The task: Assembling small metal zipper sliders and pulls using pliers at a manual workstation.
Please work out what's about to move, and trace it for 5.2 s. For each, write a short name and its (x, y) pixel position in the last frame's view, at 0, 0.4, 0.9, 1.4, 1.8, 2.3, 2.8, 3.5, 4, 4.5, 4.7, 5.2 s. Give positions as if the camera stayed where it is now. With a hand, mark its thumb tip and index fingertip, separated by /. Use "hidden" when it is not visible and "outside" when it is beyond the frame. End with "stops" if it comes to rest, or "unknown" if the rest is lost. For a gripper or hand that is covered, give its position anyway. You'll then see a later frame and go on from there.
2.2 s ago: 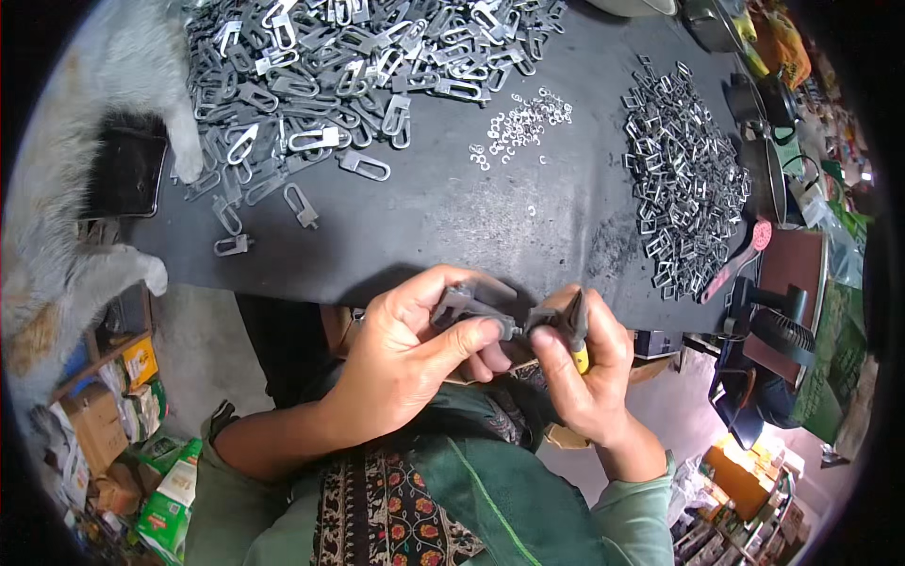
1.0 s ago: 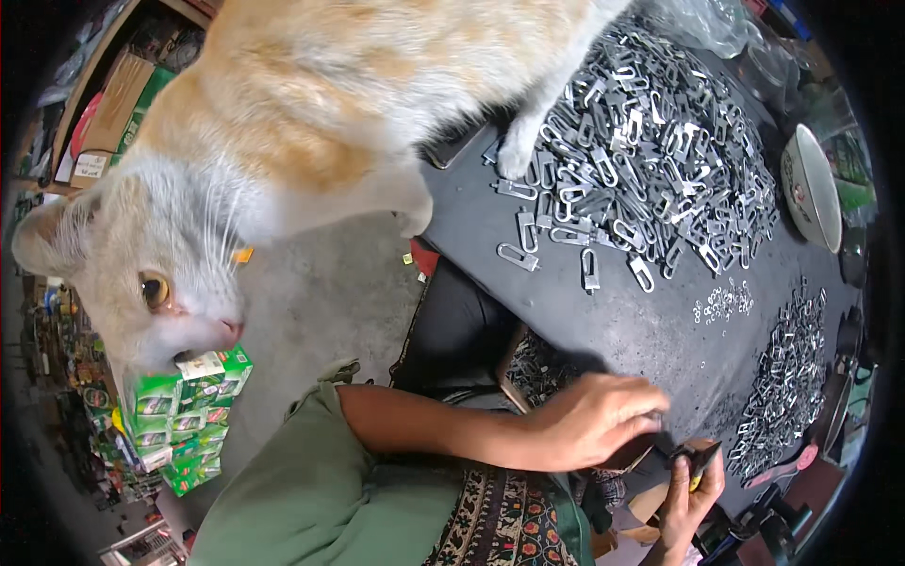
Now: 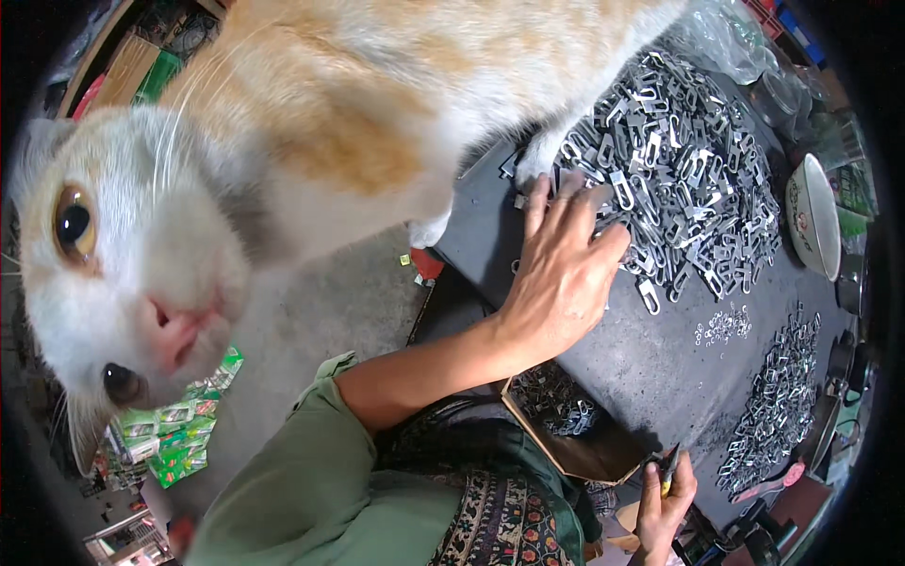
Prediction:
yellow-handled needle-nose pliers: (667, 473) (663, 472) (660, 471) (689, 479) (692, 485) (691, 483) (662, 486) (675, 454) (731, 389) (737, 367) (738, 365) (692, 440)
bunch of gray metal zipper pulls: hidden hidden hidden (676, 437) (654, 455) (647, 457) (629, 477) (646, 451) (623, 449) (632, 436) (649, 426) (642, 411)
square metal swivel ring: hidden hidden hidden hidden hidden hidden hidden (657, 456) (643, 466) (655, 454) (670, 444) (664, 425)
tiny silver C-clip: (722, 354) (722, 354) (722, 354) (722, 354) (722, 354) (722, 354) (722, 354) (722, 354) (722, 354) (723, 354) (723, 354) (673, 427)
left hand: (607, 255)/(614, 239) (615, 213)/(608, 207) (604, 231)/(603, 219) (675, 440)/(668, 431) (662, 464)/(653, 457) (655, 461)/(650, 458) (634, 469)/(618, 463) (631, 447)/(638, 442) (636, 462)/(636, 457) (644, 454)/(638, 448) (659, 446)/(655, 442) (654, 426)/(657, 421)
right hand: (650, 463)/(658, 466) (645, 463)/(651, 467) (644, 462)/(649, 468) (678, 471)/(692, 449) (669, 475)/(681, 455) (667, 476)/(682, 453) (650, 477)/(658, 460) (642, 463)/(639, 460) (717, 403)/(738, 402) (735, 381)/(752, 369) (737, 379)/(753, 368) (680, 450)/(709, 433)

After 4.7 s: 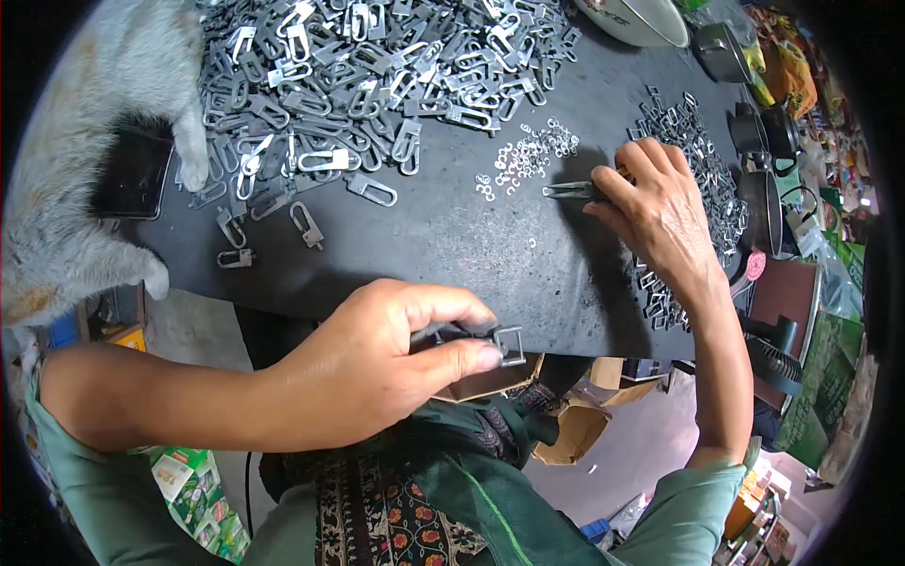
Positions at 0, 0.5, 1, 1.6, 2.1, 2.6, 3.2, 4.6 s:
yellow-handled needle-nose pliers: (587, 191) (551, 320) (546, 345) (660, 244) hidden hidden hidden (609, 337)
bunch of gray metal zipper pulls: (460, 340) (433, 328) (442, 350) hidden hidden hidden hidden (521, 361)
square metal swivel ring: (508, 345) (479, 330) (488, 360) hidden hidden hidden hidden hidden
tiny silver C-clip: (547, 191) (490, 329) (482, 363) hidden hidden hidden hidden hidden
left hand: (485, 359)/(489, 350) (457, 340)/(472, 326) (469, 366)/(481, 354) (417, 372)/(428, 330) (547, 425)/(526, 407) (522, 385)/(512, 363) (500, 369)/(495, 349) (527, 369)/(522, 363)
right hand: (596, 207)/(610, 185) (543, 338)/(573, 300) (536, 364)/(566, 322) (657, 232)/(664, 211) (670, 195)/(681, 175) (674, 205)/(684, 182) (673, 201)/(685, 181) (580, 345)/(583, 319)

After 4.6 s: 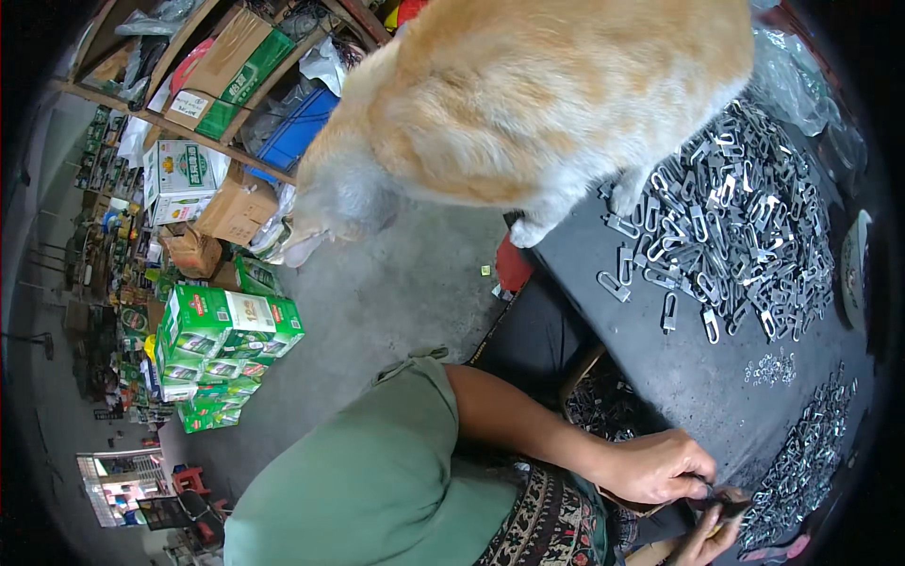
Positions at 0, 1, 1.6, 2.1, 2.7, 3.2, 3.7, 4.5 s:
yellow-handled needle-nose pliers: (728, 509) (700, 490) (755, 442) (719, 476) (679, 513) (728, 494) (791, 453) (789, 473)
bunch of gray metal zipper pulls: (696, 485) (666, 473) (667, 461) (677, 441) (652, 473) hidden hidden hidden
bunch of gray metal zipper pulls: hidden hidden hidden hidden hidden hidden (682, 315) (653, 482)
square metal swivel ring: hidden hidden (679, 477) (691, 458) (662, 494) hidden hidden hidden
tiny silver C-clip: (747, 420) (747, 420) (740, 421) (700, 452) (670, 490) hidden hidden hidden
left hand: (697, 491)/(693, 487) (670, 483)/(676, 481) (666, 474)/(678, 468) (686, 457)/(688, 457) (652, 496)/(659, 485) (728, 303)/(751, 294) (688, 295)/(689, 292) (651, 497)/(655, 497)
right hand: (712, 503)/(723, 490) (687, 498)/(701, 497) (748, 456)/(768, 444) (711, 495)/(744, 470) (667, 523)/(701, 508) (726, 504)/(739, 501) (785, 468)/(793, 468) (783, 475)/(786, 484)

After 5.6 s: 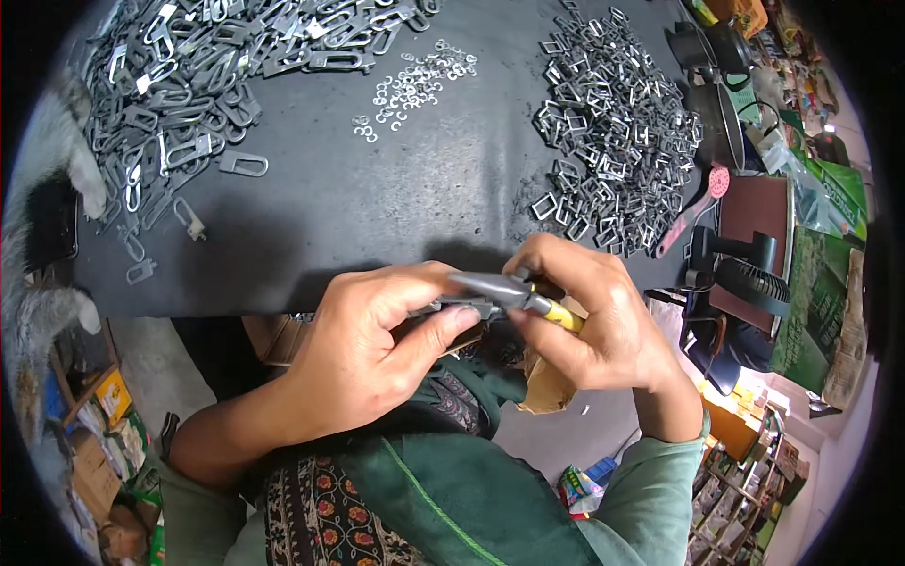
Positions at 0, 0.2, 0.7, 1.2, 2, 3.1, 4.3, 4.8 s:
yellow-handled needle-nose pliers: (526, 297) (546, 283) (450, 303) (470, 179) (387, 168) (407, 304) (538, 208) (424, 273)
bunch of gray metal zipper pulls: (452, 308) (447, 324) (389, 338) (395, 315) (335, 359) (302, 340) hidden hidden
square metal swivel ring: (520, 275) (501, 322) (430, 340) (435, 308) (373, 359) (340, 338) hidden hidden
tiny silver C-clip: hidden hidden hidden hidden (321, 164) (335, 336) hidden hidden
left hand: (460, 313)/(474, 304) (456, 334)/(464, 324) (404, 352)/(426, 332) (413, 319)/(429, 311) (349, 366)/(375, 346) (319, 347)/(338, 329) (443, 381)/(478, 358) (404, 418)/(423, 393)
right hand: (522, 318)/(527, 292) (503, 326)/(523, 308) (433, 344)/(452, 315) (472, 205)/(496, 182) (395, 187)/(419, 168) (427, 333)/(433, 256) (565, 225)/(573, 213) (367, 402)/(367, 394)

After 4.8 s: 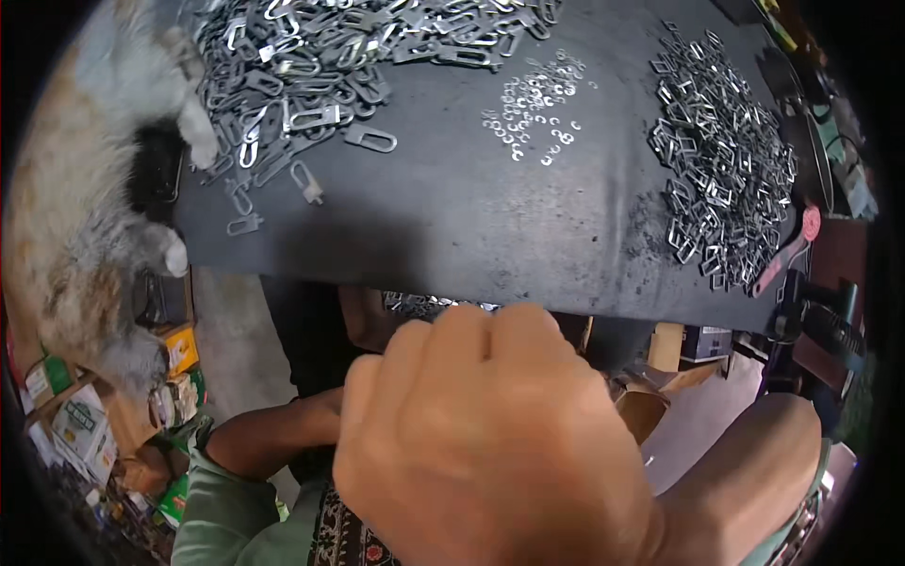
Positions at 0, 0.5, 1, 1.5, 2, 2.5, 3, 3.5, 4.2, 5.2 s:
yellow-handled needle-nose pliers: (533, 264) (278, 355) (528, 211) (605, 262) (584, 324) (609, 173) (598, 152) (580, 262) (558, 358) (675, 165)
bunch of gray metal zipper pulls: hidden (435, 363) (421, 262) (492, 308) (507, 340) (469, 363) (456, 359) (455, 289) (472, 360) hidden
square metal swivel ring: hidden hidden (474, 238) (553, 292) (541, 338) (511, 363) (496, 369) (500, 288) (505, 356) hidden
tiny silver C-clip: hidden hidden hidden (533, 157) (533, 157) (533, 157) (534, 155) (486, 273) hidden hidden
left hand: (480, 421)/(504, 400) (426, 333)/(444, 317) (404, 260)/(425, 239) (489, 319)/(499, 303) (502, 343)/(506, 328) (477, 370)/(509, 357) (471, 373)/(491, 354) (481, 293)/(502, 280) (346, 179)/(331, 125) (206, 108)/(235, 87)
right hand: (455, 383)/(459, 372) (366, 313)/(378, 294) (502, 248)/(519, 220) (551, 284)/(558, 289) (539, 333)/(561, 333) (609, 202)/(639, 178) (604, 168)/(621, 144) (597, 301)/(620, 225) (555, 377)/(584, 340) (676, 177)/(698, 189)

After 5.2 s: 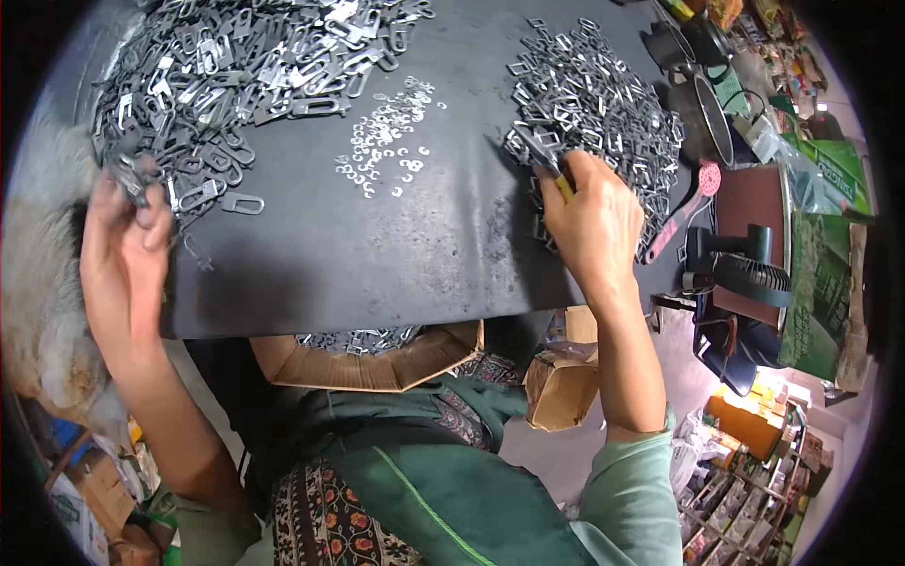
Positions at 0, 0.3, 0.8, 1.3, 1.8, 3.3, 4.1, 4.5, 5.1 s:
yellow-handled needle-nose pliers: (549, 163) (552, 158) (466, 311) (468, 343) (459, 340) (481, 128) (448, 313) (442, 330) (501, 335)
bunch of gray metal zipper pulls: (133, 174) (249, 267) (330, 318) (375, 347) (392, 348) (352, 366) (353, 338) (354, 349) (358, 362)
square metal swivel ring: hidden hidden (417, 321) (429, 341) (424, 342) (395, 365) (394, 337) (393, 355) (392, 344)
tiny silver C-clip: hidden hidden hidden hidden hidden (435, 151) (394, 338) (390, 351) hidden
left hand: (113, 191)/(135, 162) (253, 295)/(259, 229) (338, 317)/(351, 318) (373, 336)/(380, 343) (397, 349)/(410, 346) (376, 378)/(386, 354) (377, 349)/(388, 336) (375, 363)/(384, 340) (352, 388)/(367, 343)
right hand: (551, 174)/(575, 181) (562, 169)/(578, 171) (422, 327)/(439, 326) (442, 338)/(452, 331) (447, 351)/(448, 335) (493, 142)/(496, 108) (449, 335)/(462, 280) (450, 334)/(462, 291) (513, 346)/(526, 329)

